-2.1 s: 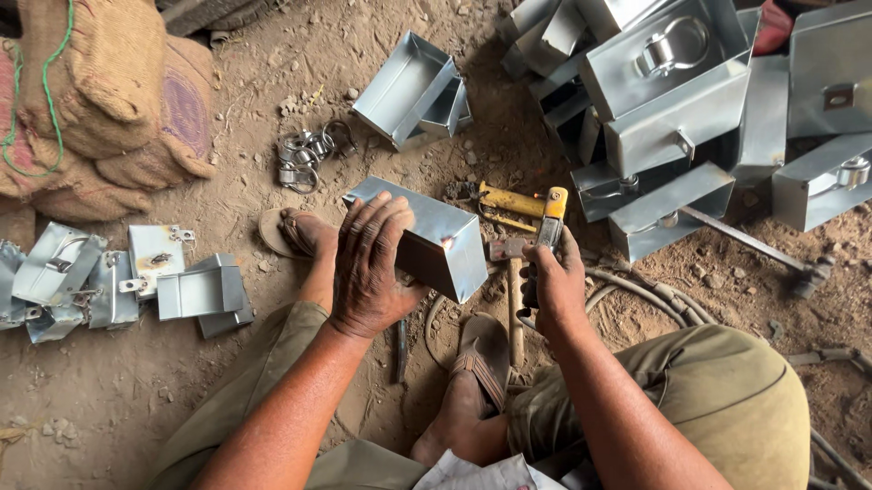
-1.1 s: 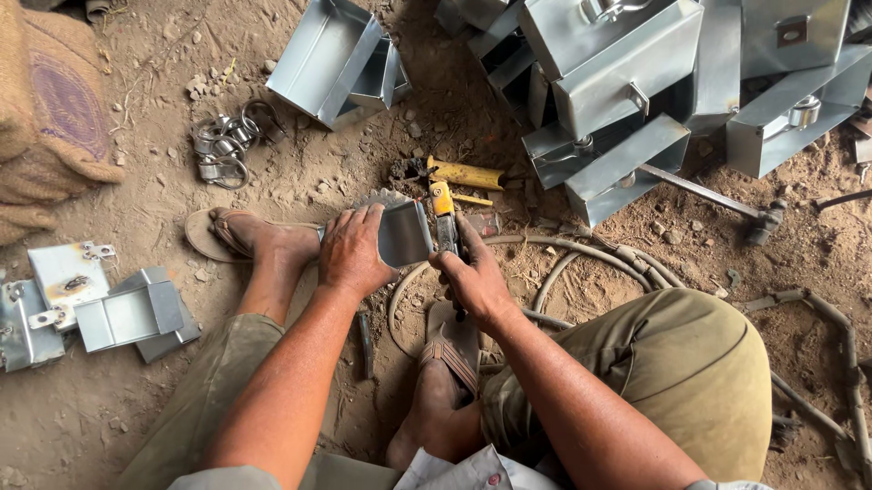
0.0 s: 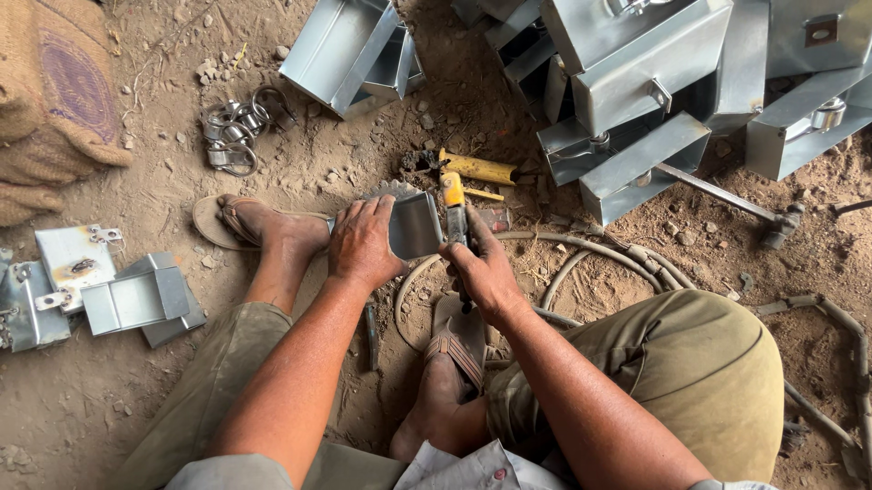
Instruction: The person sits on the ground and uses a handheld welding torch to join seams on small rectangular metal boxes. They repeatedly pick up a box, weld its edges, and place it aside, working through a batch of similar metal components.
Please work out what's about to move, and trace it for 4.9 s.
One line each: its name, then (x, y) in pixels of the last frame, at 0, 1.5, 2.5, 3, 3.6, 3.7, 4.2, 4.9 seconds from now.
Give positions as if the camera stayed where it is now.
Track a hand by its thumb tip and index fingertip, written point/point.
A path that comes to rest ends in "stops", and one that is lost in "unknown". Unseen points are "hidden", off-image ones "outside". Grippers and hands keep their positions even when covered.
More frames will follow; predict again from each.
rectangular sheet-metal box: (391, 229) (389, 223) (360, 157) (343, 34) (352, 32) stops
rectangular sheet-metal box: (135, 301) (135, 301) (135, 301) (135, 301) (135, 301) (135, 301) (135, 301) (203, 302)
yellow and black welding torch: (456, 219) (508, 191) (500, 195) (505, 199) (470, 230) (497, 231) (568, 235) (534, 250)
left hand: (413, 267)/(384, 193) (417, 256)/(370, 184) (364, 187)/(334, 110) (347, 70)/outside (229, 355)/(194, 299) (197, 381)/(168, 341) (196, 357)/(174, 330) (170, 311)/(180, 295)
right hand: (444, 250)/(469, 207) (492, 213)/(516, 174) (486, 222)/(511, 182) (492, 226)/(517, 186) (474, 272)/(468, 245) (506, 257)/(490, 251) (576, 249)/(559, 239) (539, 268)/(530, 265)

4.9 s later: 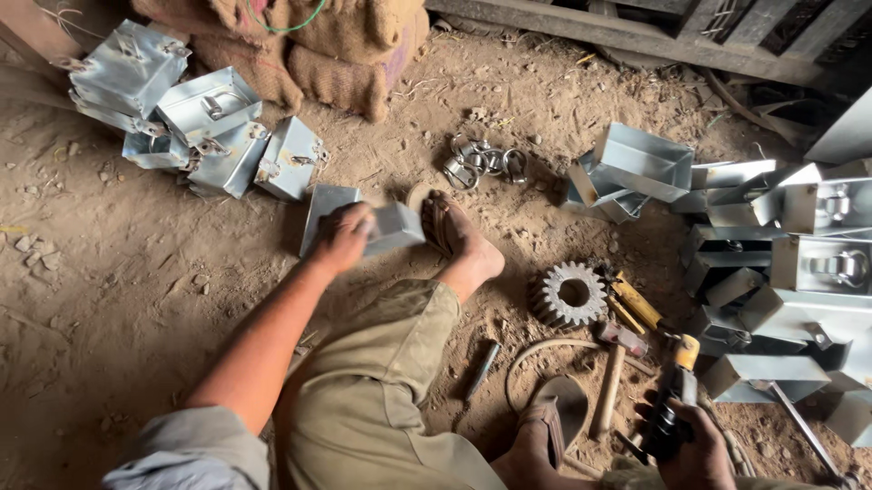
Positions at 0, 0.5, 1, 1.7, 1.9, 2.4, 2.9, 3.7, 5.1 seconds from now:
rectangular sheet-metal box: (375, 229) (573, 275) (607, 287) (600, 279) stops
yellow and black welding torch: (676, 385) (695, 378) (673, 334) (666, 325) (666, 324) (665, 322) (670, 321) (655, 319) (663, 320)
left hand: (368, 218)/(379, 212) (593, 266)/(586, 267) (614, 297)/(607, 269) (605, 317)/(599, 272) (605, 318)/(602, 272) (603, 317)/(603, 272) (600, 316)/(604, 271) (605, 310)/(608, 268) (594, 313)/(604, 270)
right hand: (679, 402)/(656, 394) (685, 400)/(680, 378) (652, 349)/(679, 324) (639, 340)/(677, 315) (639, 341)/(676, 315) (637, 341)/(677, 316) (643, 339)/(684, 315) (628, 343)/(667, 317) (640, 340)/(677, 314)

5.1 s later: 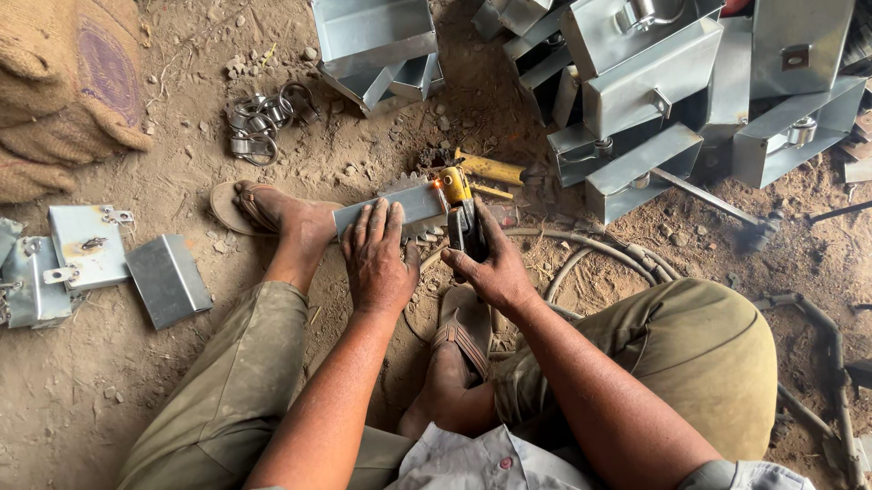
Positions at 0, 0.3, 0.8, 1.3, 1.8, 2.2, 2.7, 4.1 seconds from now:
yellow and black welding torch: (462, 216) (462, 218) (486, 200) (483, 204) (487, 205) (485, 206) (483, 217) (478, 239)
left hand: (414, 245)/(392, 203) (412, 243)/(393, 203) (412, 244)/(394, 203) (406, 233)/(393, 202) (401, 244)/(404, 246) (400, 259)/(379, 172) (431, 242)/(394, 193) (420, 255)/(399, 205)
right hand: (444, 253)/(480, 197) (443, 256)/(470, 198) (464, 235)/(502, 181) (461, 237)/(498, 187) (467, 236)/(500, 191) (469, 237)/(484, 204) (480, 245)/(493, 208) (458, 265)/(474, 218)

